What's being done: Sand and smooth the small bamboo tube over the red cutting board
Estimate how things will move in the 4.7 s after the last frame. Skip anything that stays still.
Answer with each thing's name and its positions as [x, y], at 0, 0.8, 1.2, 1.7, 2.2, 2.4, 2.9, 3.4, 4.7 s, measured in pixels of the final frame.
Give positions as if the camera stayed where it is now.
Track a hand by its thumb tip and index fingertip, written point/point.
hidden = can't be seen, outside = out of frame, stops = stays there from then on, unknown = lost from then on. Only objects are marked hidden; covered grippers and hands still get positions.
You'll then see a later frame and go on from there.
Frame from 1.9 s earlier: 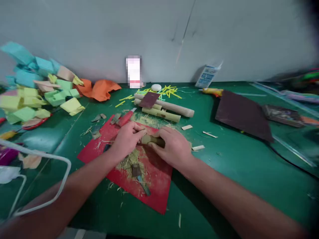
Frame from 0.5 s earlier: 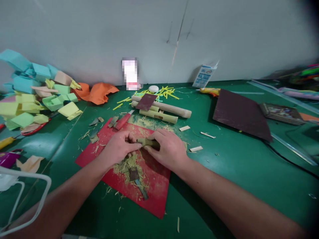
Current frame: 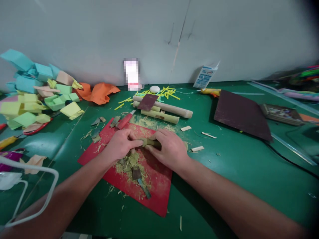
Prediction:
left hand: [145, 141]/[135, 143] [144, 137]/[136, 141] [144, 136]/[137, 140] [146, 141]/[137, 142] [144, 141]/[135, 142] [145, 136]/[138, 140] [145, 140]/[136, 142] [141, 132]/[135, 136] [140, 138]/[138, 137]

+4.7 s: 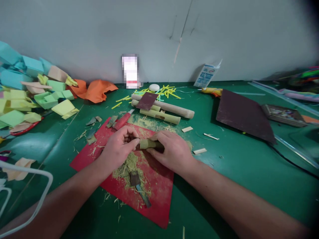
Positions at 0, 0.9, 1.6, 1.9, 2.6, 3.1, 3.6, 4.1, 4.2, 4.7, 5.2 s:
small green bamboo tube: [152, 144] [153, 146] [155, 152] [155, 151] [154, 152] [155, 151] [158, 150] [158, 149] [158, 150] [157, 150] [154, 150]
small dark sandpaper piece: [136, 144] [140, 147] [144, 155] [146, 154] [144, 149] [145, 156] [153, 152] [153, 152] [150, 154] [152, 152] [144, 151]
left hand: [139, 139]/[137, 138] [140, 148]/[146, 148] [140, 156]/[145, 154] [143, 155]/[149, 152] [145, 150]/[148, 149] [147, 156]/[152, 156] [148, 157]/[152, 158] [149, 157]/[153, 157] [148, 156]/[152, 157] [148, 155]/[150, 159] [144, 153]/[148, 155]
right hand: [151, 148]/[152, 142] [150, 150]/[152, 144] [153, 156]/[154, 149] [154, 156]/[153, 149] [154, 155]/[154, 149] [153, 156]/[153, 149] [153, 156]/[154, 149] [153, 155]/[156, 150] [153, 156]/[156, 149] [153, 156]/[156, 149] [152, 154]/[154, 148]

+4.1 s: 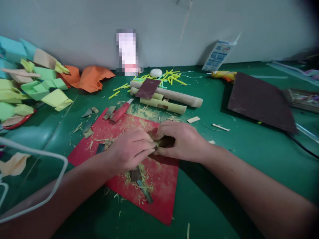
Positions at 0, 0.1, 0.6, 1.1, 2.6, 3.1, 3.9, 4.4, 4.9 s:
small green bamboo tube: [160, 143] [160, 144] [159, 143] [155, 143] [154, 143] [154, 143] [155, 141] [154, 142] [156, 140]
small dark sandpaper piece: [155, 147] [151, 149] [154, 147] [145, 146] [144, 148] [146, 145] [147, 147] [145, 149] [152, 143]
left hand: [150, 152]/[154, 153] [149, 152]/[154, 152] [149, 151]/[152, 154] [145, 148]/[148, 150] [140, 150]/[146, 148] [145, 148]/[150, 151] stops

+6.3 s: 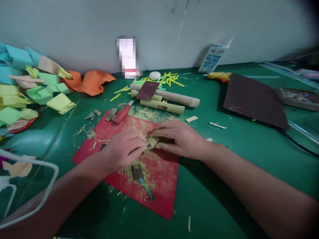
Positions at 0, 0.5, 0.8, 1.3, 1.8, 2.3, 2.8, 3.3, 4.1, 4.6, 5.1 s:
small dark sandpaper piece: [147, 145] [153, 139] [153, 142] [146, 147] [151, 143] [150, 146] [145, 149] [160, 141] [158, 142] [152, 144] [145, 149]
left hand: [148, 146]/[152, 148] [150, 146]/[151, 149] [153, 148]/[153, 150] [148, 148]/[152, 149] [151, 145]/[152, 148] [151, 147]/[153, 150] [148, 147]/[151, 150] [159, 145]/[158, 149] [156, 144]/[155, 149] [152, 145]/[153, 149] [146, 148]/[151, 150]
right hand: [155, 144]/[150, 138] [155, 145]/[152, 138] [156, 146]/[157, 139] [156, 146]/[158, 139] [156, 147]/[159, 140] [155, 147]/[158, 139] [156, 147]/[156, 139] [156, 147]/[151, 127] [155, 148]/[149, 124] [156, 147]/[149, 125] [156, 147]/[158, 140]

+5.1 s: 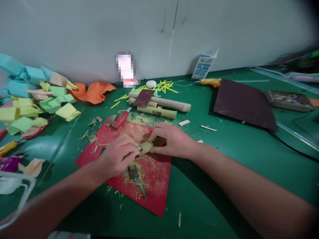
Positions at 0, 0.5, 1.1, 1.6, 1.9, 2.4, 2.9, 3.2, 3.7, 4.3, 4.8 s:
small dark sandpaper piece: [139, 151] [138, 150] [150, 143] [150, 143] [143, 146] [147, 144] [151, 142] [139, 151] [139, 148] [149, 141] [151, 141]
left hand: [140, 150]/[144, 151] [141, 148]/[145, 151] [151, 145]/[151, 150] [151, 144]/[150, 149] [143, 148]/[145, 150] [147, 146]/[147, 150] [150, 145]/[149, 150] [140, 150]/[142, 153] [142, 148]/[144, 151] [150, 141]/[148, 148] [151, 141]/[147, 148]
right hand: [149, 149]/[152, 143] [149, 150]/[153, 143] [148, 151]/[144, 131] [149, 150]/[143, 128] [149, 150]/[143, 128] [148, 150]/[143, 127] [149, 150]/[143, 128] [149, 150]/[144, 127] stops

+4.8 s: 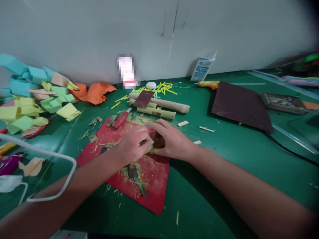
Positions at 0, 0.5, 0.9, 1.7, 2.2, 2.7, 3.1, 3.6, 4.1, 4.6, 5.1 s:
small dark sandpaper piece: [151, 141] [148, 140] [148, 141] [143, 145] [145, 145] [151, 143] [138, 150] [136, 152] [151, 143] [150, 144] [140, 149]
left hand: [151, 141]/[147, 148] [149, 141]/[146, 146] [148, 143]/[146, 149] [142, 146]/[142, 150] [145, 146]/[146, 150] [151, 146]/[152, 150] [137, 150]/[141, 150] [134, 152]/[140, 149] [153, 146]/[155, 145] [150, 146]/[151, 148] [140, 151]/[142, 152]
right hand: [150, 150]/[145, 125] [150, 150]/[144, 125] [149, 151]/[144, 127] [149, 150]/[144, 128] [149, 151]/[144, 130] [148, 150]/[150, 142] [149, 149]/[151, 143] [152, 150]/[149, 138] [153, 147]/[155, 140] stops

